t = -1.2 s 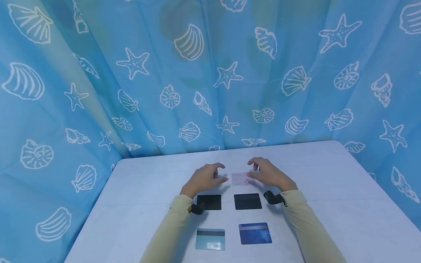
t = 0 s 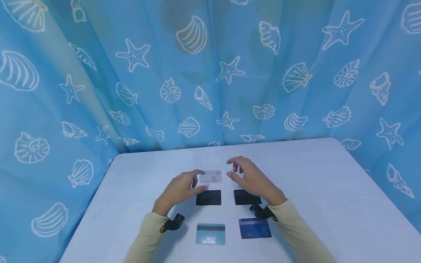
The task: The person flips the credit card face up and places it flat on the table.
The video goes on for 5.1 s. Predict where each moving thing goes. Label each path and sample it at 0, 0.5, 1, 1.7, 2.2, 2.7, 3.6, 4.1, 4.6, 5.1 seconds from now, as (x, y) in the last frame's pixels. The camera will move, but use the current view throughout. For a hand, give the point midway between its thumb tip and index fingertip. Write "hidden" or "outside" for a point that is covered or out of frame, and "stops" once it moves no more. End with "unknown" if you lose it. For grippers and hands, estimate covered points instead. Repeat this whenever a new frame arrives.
left hand: (209, 180) (208, 183) (206, 189) (204, 195) stops
right hand: (230, 168) (224, 177) (220, 183) (220, 193) stops

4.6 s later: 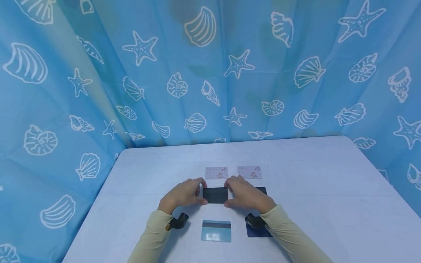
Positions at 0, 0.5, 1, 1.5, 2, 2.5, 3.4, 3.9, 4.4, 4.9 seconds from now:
left hand: (210, 193) (212, 193) (214, 192) (219, 190) (223, 189) (225, 189) (225, 188) stops

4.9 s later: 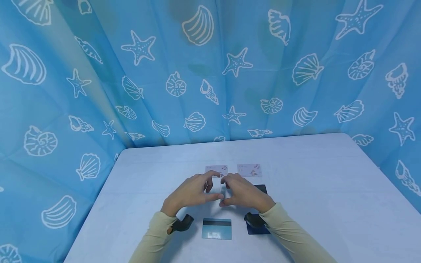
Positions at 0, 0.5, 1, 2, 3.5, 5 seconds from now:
left hand: (224, 183) (223, 182) (220, 180) (213, 181) (211, 187) (211, 192)

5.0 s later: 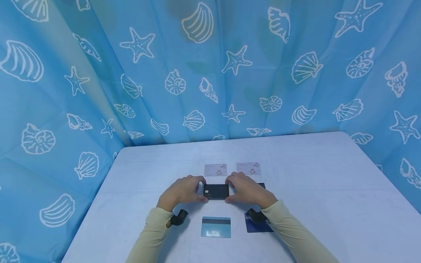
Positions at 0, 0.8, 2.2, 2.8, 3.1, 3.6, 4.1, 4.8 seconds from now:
left hand: (210, 190) (210, 190) (215, 173) (232, 173) (241, 177) (244, 184) (244, 186) (244, 189)
right hand: (228, 191) (228, 191) (244, 163) (260, 162) (263, 168) (262, 179) (263, 187) (264, 188)

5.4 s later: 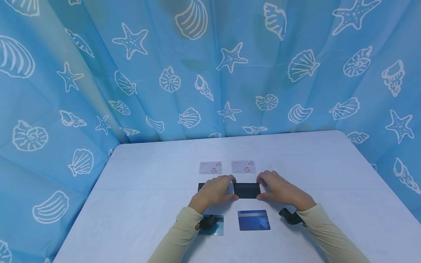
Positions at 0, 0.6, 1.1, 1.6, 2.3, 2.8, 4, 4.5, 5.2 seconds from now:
left hand: (239, 188) (239, 188) (239, 188) (240, 188) (242, 185) (246, 184) (253, 186) stops

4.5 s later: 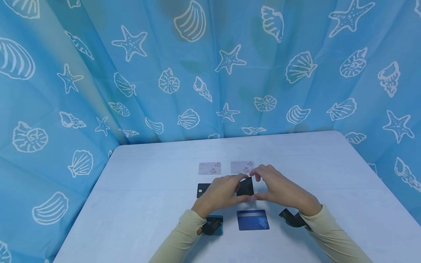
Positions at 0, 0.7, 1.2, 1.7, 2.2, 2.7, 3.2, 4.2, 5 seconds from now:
left hand: (252, 185) (251, 184) (251, 183) (251, 183) (251, 183) (252, 184) (252, 184) (251, 180) (246, 178)

